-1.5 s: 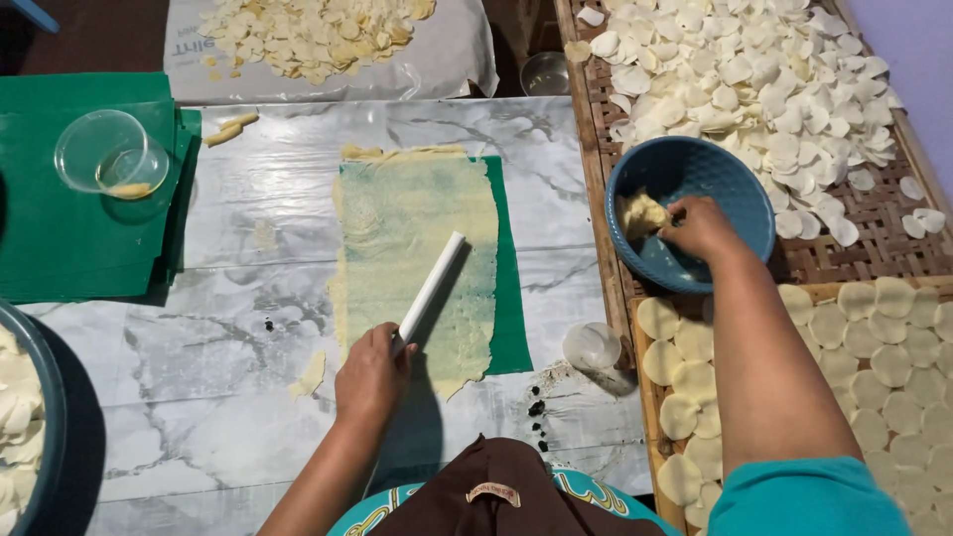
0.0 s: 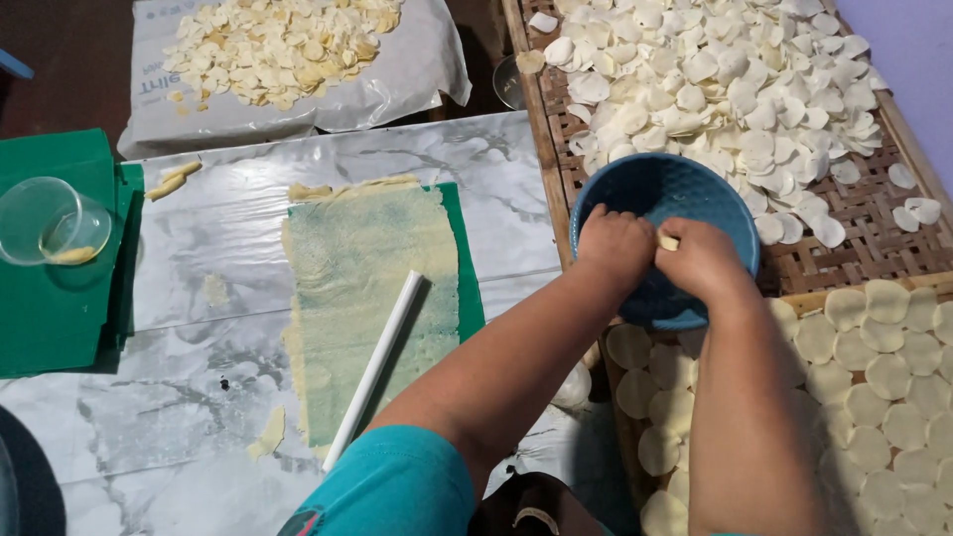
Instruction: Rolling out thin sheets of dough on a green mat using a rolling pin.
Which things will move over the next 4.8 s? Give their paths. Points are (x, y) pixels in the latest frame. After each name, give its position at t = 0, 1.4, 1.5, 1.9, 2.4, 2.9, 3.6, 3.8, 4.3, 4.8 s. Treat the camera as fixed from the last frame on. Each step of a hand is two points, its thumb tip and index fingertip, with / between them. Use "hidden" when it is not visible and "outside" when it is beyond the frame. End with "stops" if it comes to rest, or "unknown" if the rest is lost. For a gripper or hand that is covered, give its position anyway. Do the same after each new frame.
white rolling pin: (371, 371) (371, 371) (371, 371) (370, 337) (383, 340) (383, 340) (382, 320) (443, 283) stops
small clear plastic cup: (573, 386) (570, 322) (562, 316) (560, 312) (550, 266) (540, 222) (514, 196) stops
piece of yellow dough: (669, 241) (606, 328) (587, 328) (477, 298) hidden hidden hidden (453, 287) stops
left hand: (646, 237)/(639, 229) (563, 342)/(574, 296) (546, 352)/(560, 298) (397, 334)/(390, 301) (501, 307)/(505, 265) (514, 313)/(515, 260) (380, 345)/(374, 323) (427, 291)/(430, 271) (428, 290)/(418, 249) (419, 292)/(419, 269)
right hand: (648, 250)/(658, 242) (612, 342)/(620, 312) (593, 344)/(600, 317) (479, 302)/(485, 298) (518, 311)/(513, 296) (530, 235)/(536, 238) (462, 306)/(432, 263) (502, 289)/(488, 270) (471, 293)/(490, 249) (501, 299)/(479, 273)

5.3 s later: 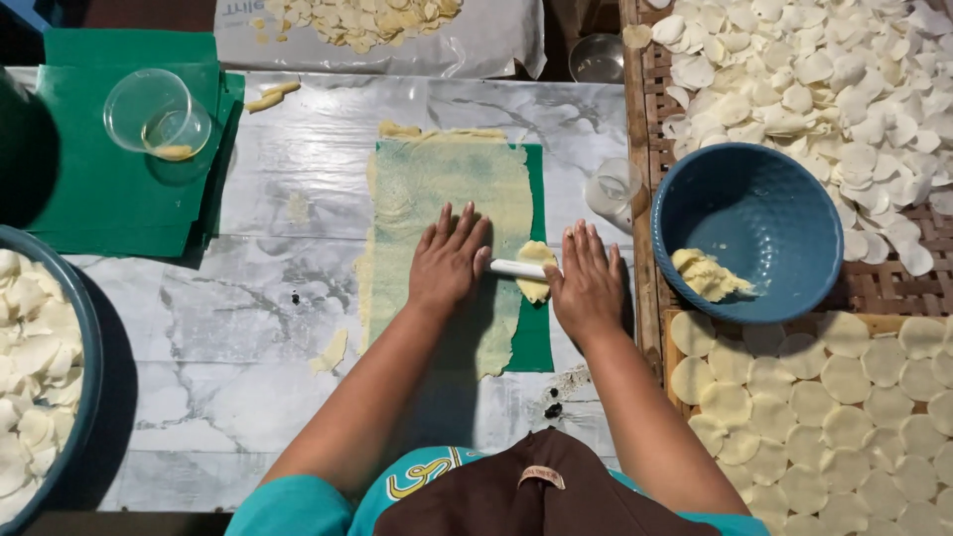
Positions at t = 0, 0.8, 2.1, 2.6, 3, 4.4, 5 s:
white rolling pin: (514, 268) (517, 276) (521, 267) (519, 297) (523, 300) (504, 284) (507, 334)
left hand: (487, 250)/(486, 220) (476, 285)/(483, 261) (493, 215)/(483, 187) (486, 285)/(477, 246) (495, 251)/(477, 213) (470, 240)/(450, 195) (474, 290)/(454, 248)
right hand: (545, 266)/(566, 232) (554, 294)/(555, 266) (565, 238)/(569, 210) (542, 307)/(568, 266) (553, 258)/(573, 225) (542, 250)/(555, 213) (545, 298)/(563, 260)

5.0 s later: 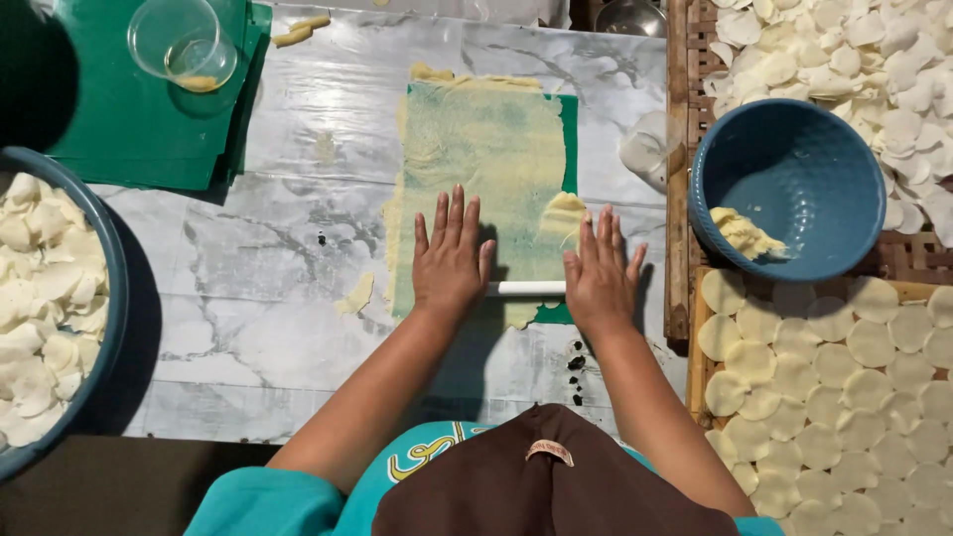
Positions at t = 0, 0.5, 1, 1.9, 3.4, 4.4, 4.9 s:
white rolling pin: (526, 287) (527, 333) (519, 328) (523, 320) (541, 261) (531, 316) (526, 271)
thin dough scrap: (430, 71) (430, 71) (425, 86) (571, 160) hidden hidden hidden
left hand: (494, 243)/(476, 200) (494, 346)/(498, 306) (484, 326)/(496, 308) (473, 314)/(485, 306) (507, 239)/(507, 210) (482, 318)/(494, 287) (494, 273)/(488, 232)
right hand: (565, 254)/(585, 218) (542, 255)/(538, 245) (438, 100)/(421, 88) (580, 176)/(581, 153) (586, 243)/(601, 216) (563, 329)/(580, 297) (554, 276)/(584, 243)

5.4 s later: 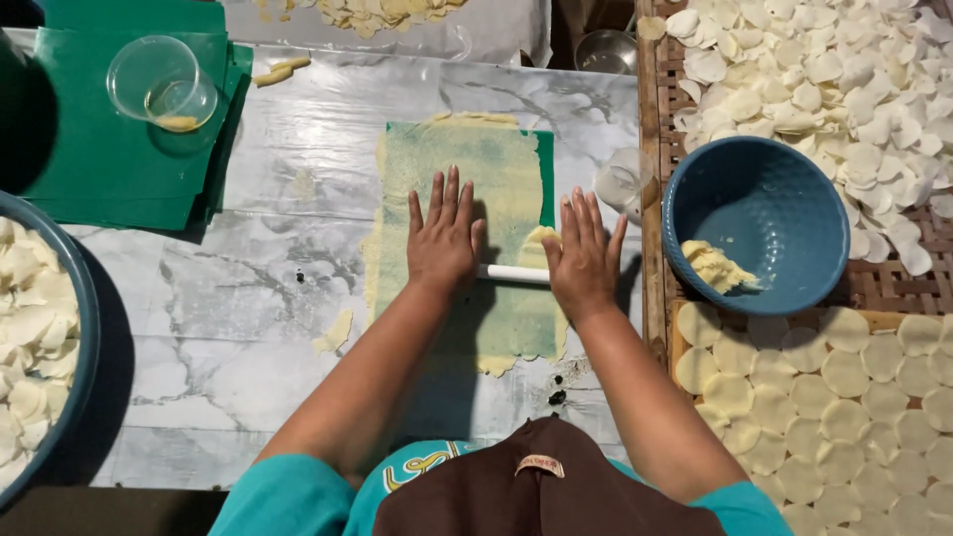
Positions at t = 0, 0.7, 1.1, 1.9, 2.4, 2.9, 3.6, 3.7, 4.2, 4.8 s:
white rolling pin: (511, 272) (487, 246) (486, 230) (489, 253) (493, 288) (504, 320) (509, 231) (508, 229) (510, 240) (507, 218)
left hand: (485, 221)/(471, 183) (479, 194)/(460, 153) (484, 198)/(469, 165) (452, 181)/(432, 142) (451, 269)/(440, 226) (451, 350)/(449, 304) (463, 228)/(481, 201) (472, 228)/(483, 194) (477, 241)/(482, 204) (486, 218)/(499, 185)
right hand: (542, 237)/(563, 200) (519, 214)/(539, 179) (516, 221)/(548, 183) (540, 196)/(570, 157) (536, 274)/(546, 232) (546, 347)/(551, 310) (565, 244)/(564, 211) (550, 245)/(564, 201) (555, 257)/(561, 219) (546, 230)/(563, 189)

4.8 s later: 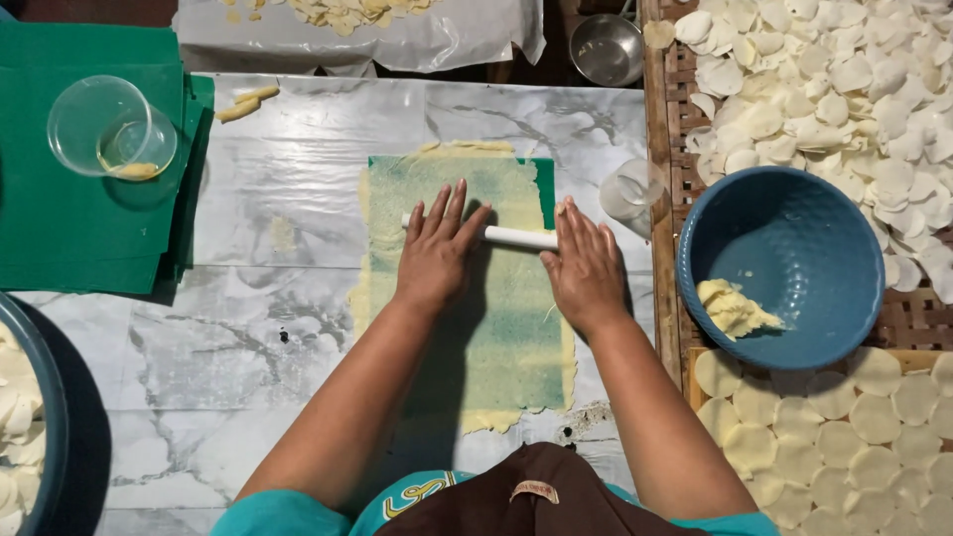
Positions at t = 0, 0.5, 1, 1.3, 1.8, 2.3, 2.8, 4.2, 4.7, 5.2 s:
white rolling pin: (500, 235) (506, 250) (503, 274) (497, 282) (497, 282) (497, 282) (497, 282) (497, 282) (498, 278) (501, 212)
small clear plastic cup: (631, 194) (631, 194) (631, 194) (631, 194) (631, 194) (631, 194) (631, 194) (636, 167) stops
small piece of yellow dough: hidden hidden hidden hidden hidden (792, 308) (904, 278) hidden (543, 198) (543, 198)
left hand: (477, 243)/(489, 208) (495, 277)/(494, 233) (481, 311)/(483, 269) (512, 312)/(498, 272) (744, 313)/(764, 281) (739, 307)/(731, 311) (761, 306)/(760, 258) (585, 225)/(566, 179) (494, 294)/(486, 267) (498, 203)/(495, 168)
right hand: (540, 253)/(558, 209) (541, 288)/(567, 239) (544, 338)/(554, 291) (773, 337)/(781, 302) (753, 326)/(742, 298) (772, 306)/(768, 298) (885, 265)/(895, 265) (622, 192)/(621, 173) (560, 300)/(555, 282) (531, 219)/(555, 176)

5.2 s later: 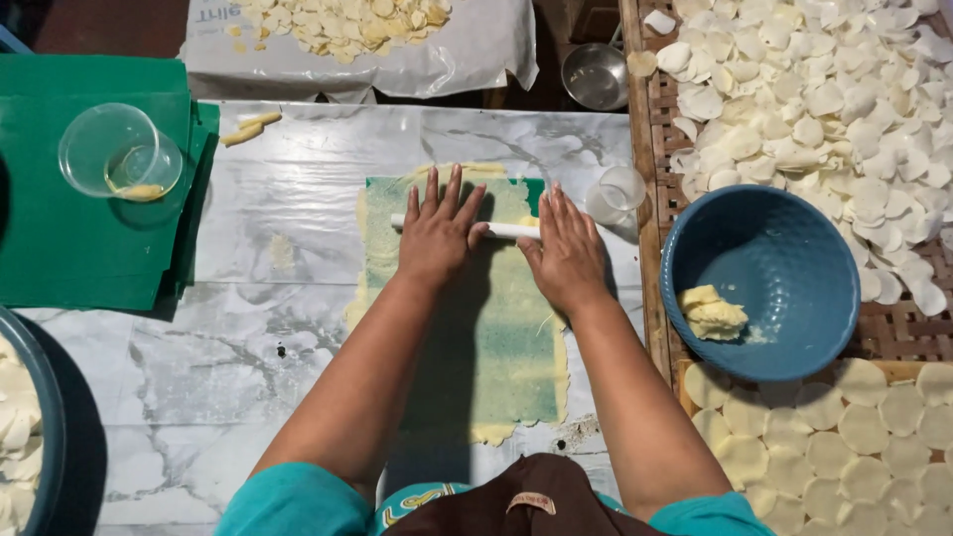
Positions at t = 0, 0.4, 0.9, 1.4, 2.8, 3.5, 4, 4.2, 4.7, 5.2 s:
white rolling pin: (491, 229) (495, 232) (492, 267) (489, 249) (492, 261) (490, 253) (494, 242) (493, 252) (494, 281) (492, 311)
left hand: (486, 224)/(484, 189) (488, 225)/(481, 190) (478, 278)/(476, 243) (479, 211)/(459, 174) (466, 287)/(460, 243) (466, 288)/(459, 243) (445, 173)/(421, 133) (452, 213)/(431, 172) (446, 271)/(424, 233) (445, 304)/(433, 262)
right hand: (520, 240)/(543, 197) (518, 243)/(547, 197) (521, 291)/(551, 242) (508, 241)/(546, 193) (512, 294)/(547, 244) (511, 293)/(548, 246) (539, 207)/(550, 184) (519, 238)/(551, 199) (544, 268)/(552, 261) (524, 304)/(540, 264)

